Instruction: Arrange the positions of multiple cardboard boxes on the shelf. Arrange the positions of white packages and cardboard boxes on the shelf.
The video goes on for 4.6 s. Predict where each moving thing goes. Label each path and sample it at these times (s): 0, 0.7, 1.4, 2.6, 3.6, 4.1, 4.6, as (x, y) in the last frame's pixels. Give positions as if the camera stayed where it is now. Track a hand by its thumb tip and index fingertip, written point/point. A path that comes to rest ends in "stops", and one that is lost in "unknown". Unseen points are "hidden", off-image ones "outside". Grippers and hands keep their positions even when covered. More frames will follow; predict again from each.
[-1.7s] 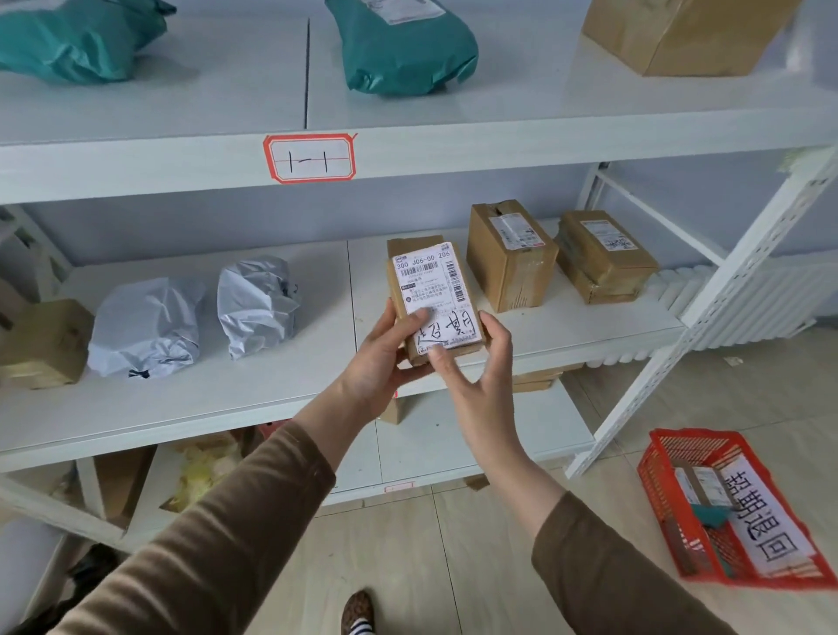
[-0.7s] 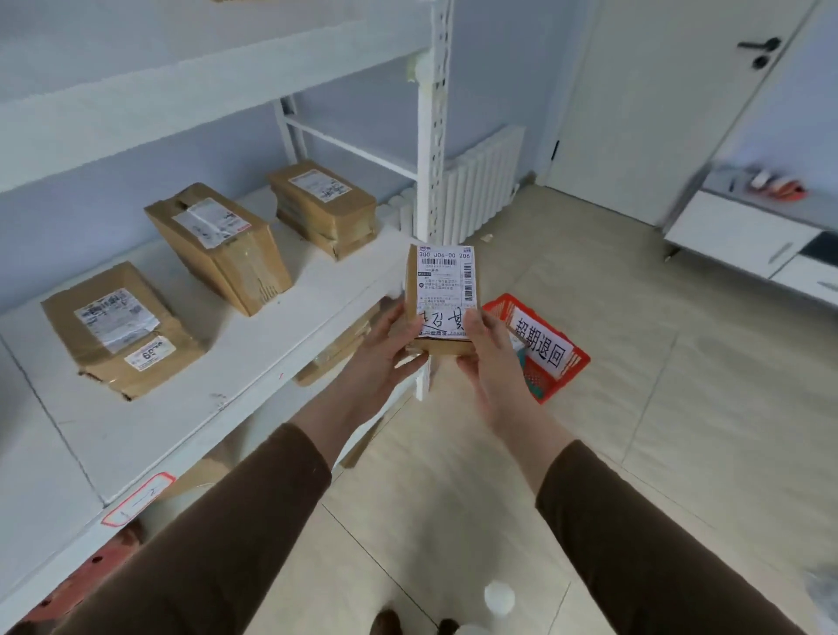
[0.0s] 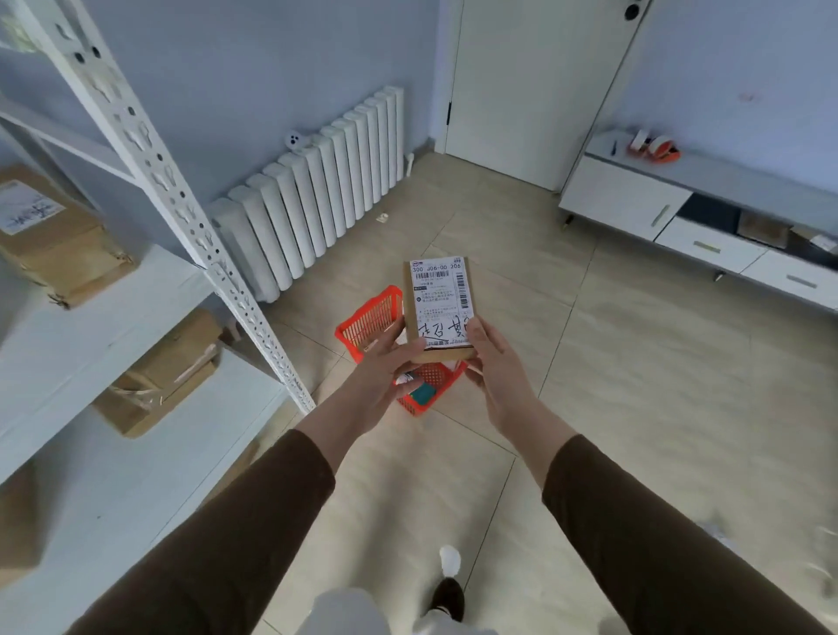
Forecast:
small cardboard box with white label: (439, 308) (443, 293) (439, 356) (430, 365) (455, 335) hidden hidden
left hand: (431, 342)/(415, 315) (444, 301)/(426, 296) (435, 360)/(436, 361) (426, 371)/(421, 372) (85, 328)/(95, 328) unknown
right hand: (467, 327)/(461, 319) (462, 286)/(455, 287) (454, 344)/(448, 350) (442, 354)/(441, 358) (167, 242)/(162, 254) outside outside

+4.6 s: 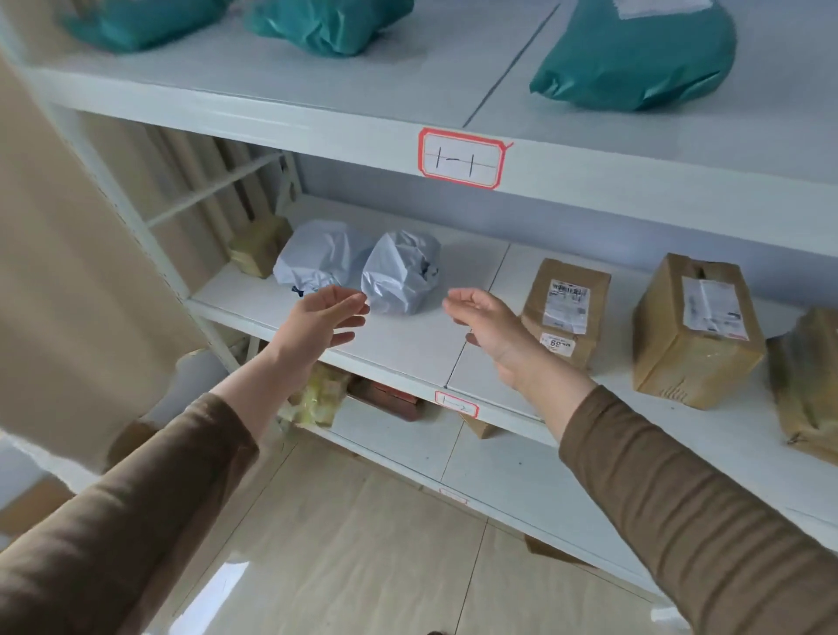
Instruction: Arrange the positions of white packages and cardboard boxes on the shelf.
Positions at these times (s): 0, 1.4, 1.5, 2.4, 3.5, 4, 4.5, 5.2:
crumpled white plastic package: (399, 271) (395, 313) (390, 317) (379, 308) (409, 297) (454, 286) (446, 278) (455, 283)
left hand: (362, 298)/(367, 303) (351, 305)/(366, 284) (343, 302)/(355, 274) (344, 324)/(337, 266) (368, 288)/(380, 285) (416, 281)/(424, 276) (384, 257)/(377, 245) (296, 254)/(295, 265)
right hand: (442, 302)/(444, 296) (414, 325)/(418, 325) (409, 333)/(415, 331) (413, 309)/(390, 316) (386, 290)/(397, 312) (443, 285)/(445, 295) (412, 261)/(432, 246) (318, 262)/(339, 271)

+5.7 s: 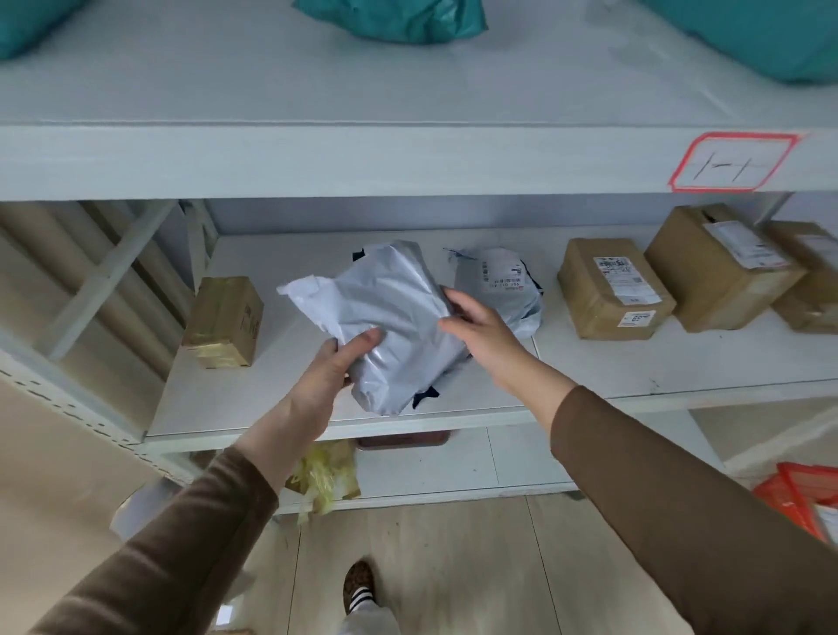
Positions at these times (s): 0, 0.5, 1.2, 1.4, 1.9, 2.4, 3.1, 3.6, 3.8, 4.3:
flat white plastic package: (386, 325) (448, 332) (474, 345) (437, 355) (358, 306) stops
small yellowish taped cardboard box: (224, 321) (224, 321) (224, 321) (224, 321) (224, 321) (224, 321) (223, 319) (259, 285) (316, 306) (403, 366)
left hand: (382, 333)/(373, 332) (421, 356)/(385, 310) (396, 343)/(369, 280) (392, 353)/(401, 353) (351, 331)/(355, 318) (362, 306)/(357, 309) (210, 335)/(205, 328) (242, 322)/(235, 305) (272, 338)/(273, 339) (384, 430)/(386, 381)
right hand: (436, 325)/(431, 294) (538, 288)/(485, 296) (505, 366)/(495, 337) (458, 363)/(472, 355) (392, 318)/(391, 320) (404, 311)/(405, 308) (214, 336)/(224, 329) (258, 302)/(285, 292) (329, 324)/(341, 317) (449, 409)/(404, 403)

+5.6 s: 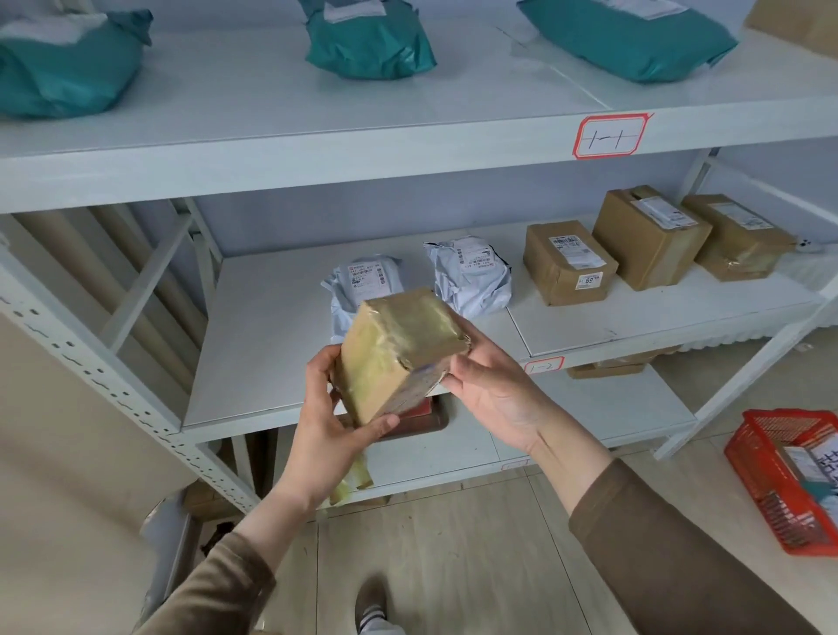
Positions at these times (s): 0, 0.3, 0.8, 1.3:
small yellowish taped cardboard box: (397, 354) (338, 356) (259, 332) (263, 315)
left hand: (400, 418)/(354, 352) (337, 385)/(336, 376) (254, 348)/(255, 347) (252, 334)/(257, 332)
right hand: (436, 363)/(423, 314) (361, 395)/(369, 359) (278, 346)/(275, 338) (285, 336)/(278, 323)

